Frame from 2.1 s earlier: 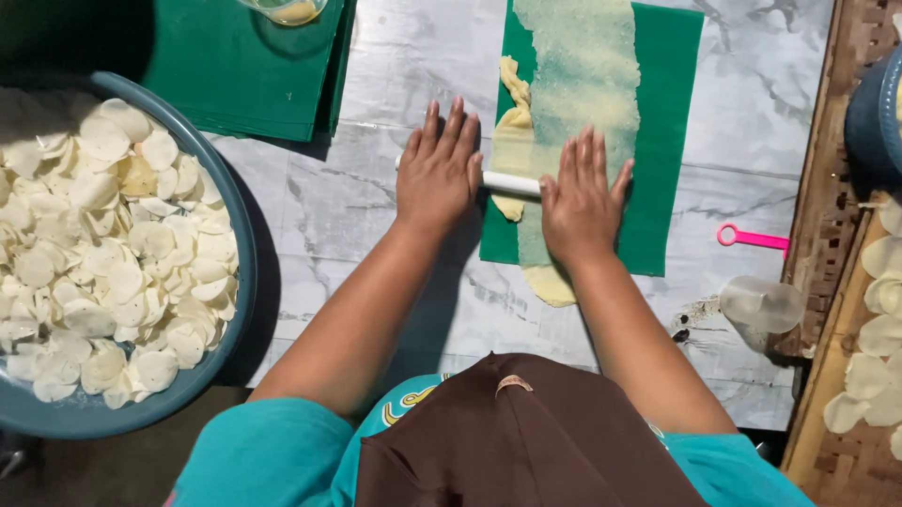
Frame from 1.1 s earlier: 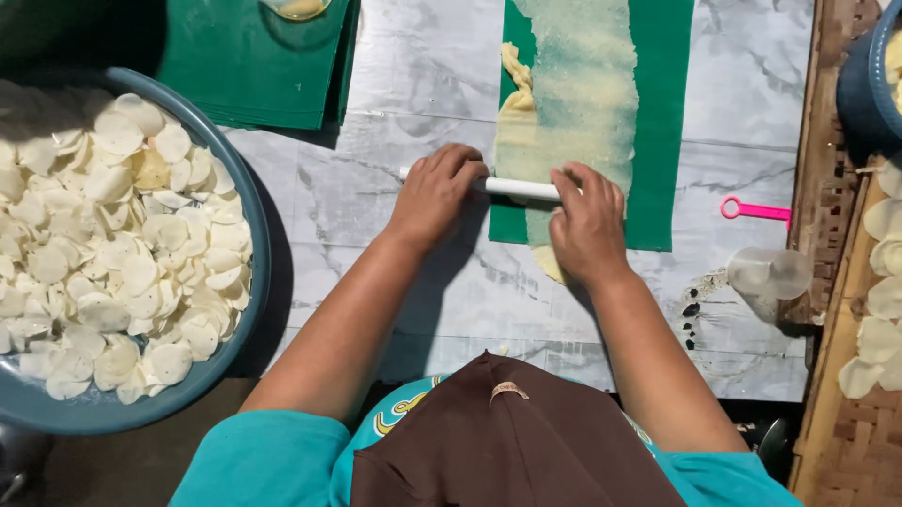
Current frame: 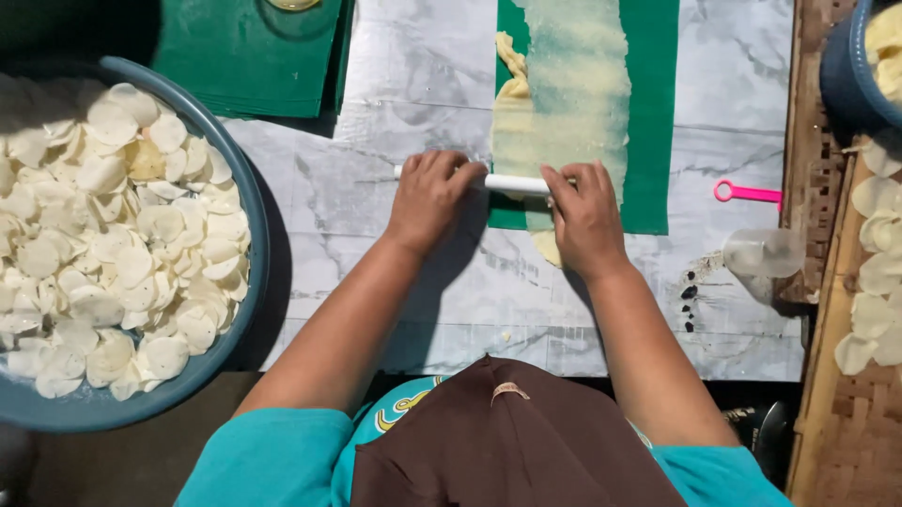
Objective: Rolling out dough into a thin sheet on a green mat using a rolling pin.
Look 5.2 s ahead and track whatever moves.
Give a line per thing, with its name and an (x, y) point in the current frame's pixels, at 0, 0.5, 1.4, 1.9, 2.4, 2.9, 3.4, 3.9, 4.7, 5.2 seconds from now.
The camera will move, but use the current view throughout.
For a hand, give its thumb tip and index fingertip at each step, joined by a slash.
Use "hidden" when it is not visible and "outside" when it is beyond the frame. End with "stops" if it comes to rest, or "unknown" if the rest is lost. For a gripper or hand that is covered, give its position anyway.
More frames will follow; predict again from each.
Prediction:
white rolling pin: (493, 182) (498, 167) (492, 225) (488, 164) (508, 82) (493, 117) (496, 134) (497, 166) (493, 214) (499, 253)
left hand: (470, 177)/(486, 167) (478, 137)/(467, 95) (454, 198)/(462, 185) (456, 168)/(464, 150) (477, 74)/(476, 65) (457, 98)/(441, 48) (461, 79)/(442, 30) (463, 95)/(428, 47) (456, 203)/(447, 158) (436, 259)/(448, 235)
right hand: (545, 198)/(538, 165) (530, 156)/(556, 113) (538, 233)/(539, 196) (554, 189)/(545, 159) (554, 86)/(563, 55) (544, 107)/(571, 58) (549, 80)/(576, 32) (551, 107)/(576, 62) (538, 206)/(539, 164) (555, 272)/(550, 232)

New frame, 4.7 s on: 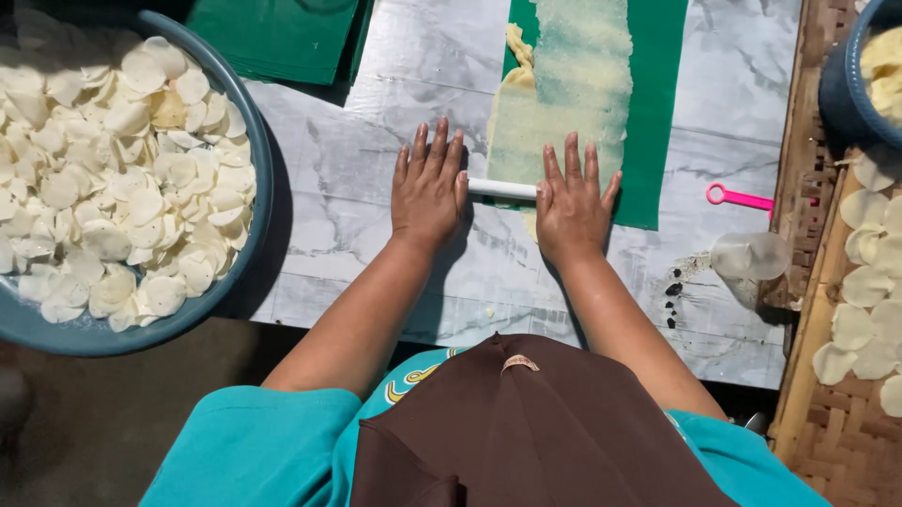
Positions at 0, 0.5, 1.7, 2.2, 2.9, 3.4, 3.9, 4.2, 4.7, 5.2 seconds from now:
white rolling pin: (499, 189) (502, 225) (509, 51) (506, 60) (503, 69) (514, 8) (511, 22) (509, 28) (506, 14) outside
small yellow dough lump: (520, 51) (520, 51) (520, 51) (524, 47) (532, 37) outside stops
left hand: (465, 174)/(460, 130) (441, 226)/(454, 203) outside (506, 19)/(511, 4) (514, 35)/(514, 11) outside (485, 23)/outside (492, 32)/(504, 2) (493, 14)/outside outside
right hand: (541, 184)/(546, 143) (553, 248)/(551, 209) outside (550, 96)/(553, 60) (558, 94)/(549, 64) (562, 31)/outside (561, 45)/(564, 9) (562, 57)/(574, 5) (540, 64)/(578, 10) outside

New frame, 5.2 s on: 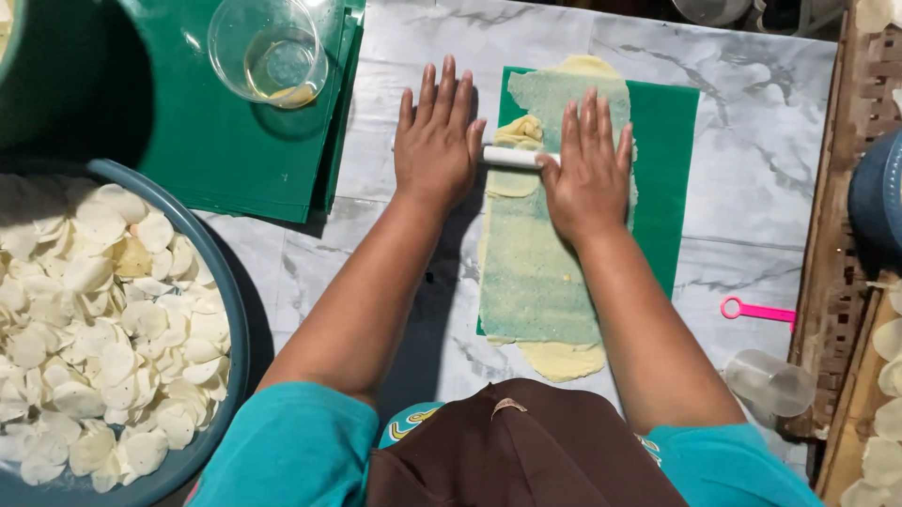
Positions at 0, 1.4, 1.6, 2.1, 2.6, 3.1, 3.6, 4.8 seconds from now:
white rolling pin: (500, 156) (497, 245) (498, 278) (505, 302) (501, 363) (529, 312) (553, 176) (554, 178)
left hand: (480, 124)/(466, 75) (462, 209)/(444, 159) (462, 261)/(445, 216) (457, 260)/(438, 212) (451, 376)/(453, 352) (477, 306)/(480, 293) (494, 173)/(504, 140) (498, 173)/(489, 117)
right hand: (542, 154)/(575, 105) (543, 215)/(560, 169) (537, 265)/(542, 224) (555, 266)/(569, 223) (545, 374)/(552, 333) (596, 334)/(581, 310) (579, 199)/(602, 149) (569, 206)/(611, 148)

